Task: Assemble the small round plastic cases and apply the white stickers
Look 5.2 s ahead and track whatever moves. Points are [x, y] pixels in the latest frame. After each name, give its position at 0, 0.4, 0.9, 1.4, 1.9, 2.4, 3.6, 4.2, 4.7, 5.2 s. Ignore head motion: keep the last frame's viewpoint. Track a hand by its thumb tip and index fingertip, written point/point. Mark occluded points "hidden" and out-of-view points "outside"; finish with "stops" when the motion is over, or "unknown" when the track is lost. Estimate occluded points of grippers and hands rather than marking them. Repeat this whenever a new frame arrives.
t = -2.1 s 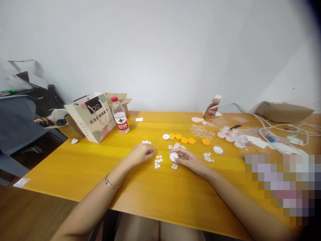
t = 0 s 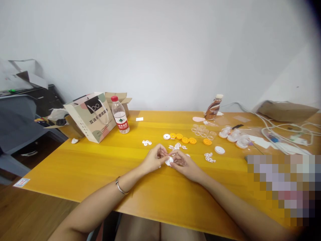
white round plastic case: [170, 161] [175, 152] [194, 139] [182, 145] [177, 151] [175, 155] [175, 160] [174, 159] [174, 163] [174, 159]
orange round plastic disc: [186, 140] [186, 140] [187, 140] [171, 143] [169, 146] [174, 154] [174, 159] [173, 158] [173, 161] [171, 158]
left hand: [171, 157]/[167, 154] [167, 150]/[166, 149] [185, 141]/[186, 141] [170, 145]/[168, 146] [168, 149]/[170, 142] [169, 156]/[177, 148] [171, 162]/[179, 155] [170, 162]/[178, 154] [169, 164]/[177, 157] [173, 163]/[171, 157]
right hand: [170, 163]/[169, 157] [176, 156]/[175, 147] [192, 141]/[197, 136] [181, 149]/[184, 142] [175, 154]/[177, 146] [174, 159]/[174, 150] [173, 164]/[168, 157] [173, 163]/[169, 156] [175, 166]/[168, 158] [175, 164]/[170, 156]

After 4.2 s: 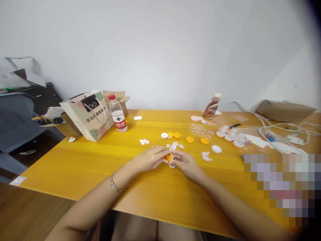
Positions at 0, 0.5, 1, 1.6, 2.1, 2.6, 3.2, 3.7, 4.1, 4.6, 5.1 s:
white round plastic case: [171, 158] [170, 162] [170, 158] [170, 162] [171, 161] [171, 158] [173, 182] stops
orange round plastic disc: [169, 157] [170, 160] [168, 157] [170, 159] [170, 159] [171, 156] [173, 180] [173, 176] stops
white patterned sticker piece: [172, 165] [172, 165] [172, 165] [172, 165] [172, 165] [172, 165] [172, 165] [172, 165] [173, 166] [166, 151] [169, 152]
white patterned sticker piece: [185, 161] [185, 161] [185, 161] [185, 161] [185, 161] [185, 161] [185, 161] [185, 161] [180, 163] [174, 152] [171, 154]
left hand: [167, 161]/[174, 153] [165, 163]/[173, 156] [169, 162]/[167, 156] [169, 165]/[170, 158] [166, 161]/[176, 152] [169, 161]/[176, 151] [172, 184]/[181, 178] [170, 167]/[177, 164] [171, 166]/[172, 167] [168, 152]/[166, 153] [169, 152]/[169, 154]
right hand: [170, 162]/[166, 155] [171, 165]/[165, 157] [171, 163]/[166, 155] [171, 164]/[166, 159] [173, 157]/[170, 162] [173, 157]/[172, 158] [191, 138]/[193, 145] [189, 164]/[185, 159] [181, 163]/[180, 165] [174, 153]/[174, 153] [173, 153]/[170, 154]

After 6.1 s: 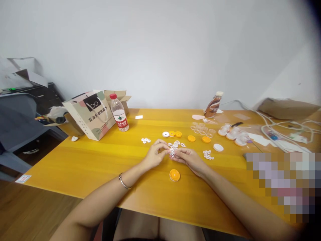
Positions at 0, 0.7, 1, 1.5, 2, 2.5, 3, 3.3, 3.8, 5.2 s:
white patterned sticker piece: [171, 151] [171, 150] [171, 150] [170, 149] [169, 152] [168, 149] [170, 154] [171, 154] [170, 152] [173, 162]
white patterned sticker piece: [173, 153] [173, 152] [173, 153] [179, 144] [176, 146] [173, 150] [171, 154] [171, 154] [170, 153] [173, 162]
left hand: [170, 150]/[171, 151] [171, 150]/[171, 148] [171, 150]/[171, 151] [169, 151]/[174, 145] [168, 153]/[169, 153] [168, 151]/[171, 149] [171, 155]/[175, 153] [170, 154]/[176, 151] [170, 152]/[172, 151] [174, 163]/[175, 161]
right hand: [175, 151]/[172, 153] [174, 153]/[171, 153] [173, 154]/[172, 155] [181, 145]/[180, 139] [178, 148]/[177, 144] [174, 154]/[172, 148] [172, 158]/[168, 151] [171, 158]/[169, 152] [171, 156]/[169, 153] [176, 181]/[172, 168]

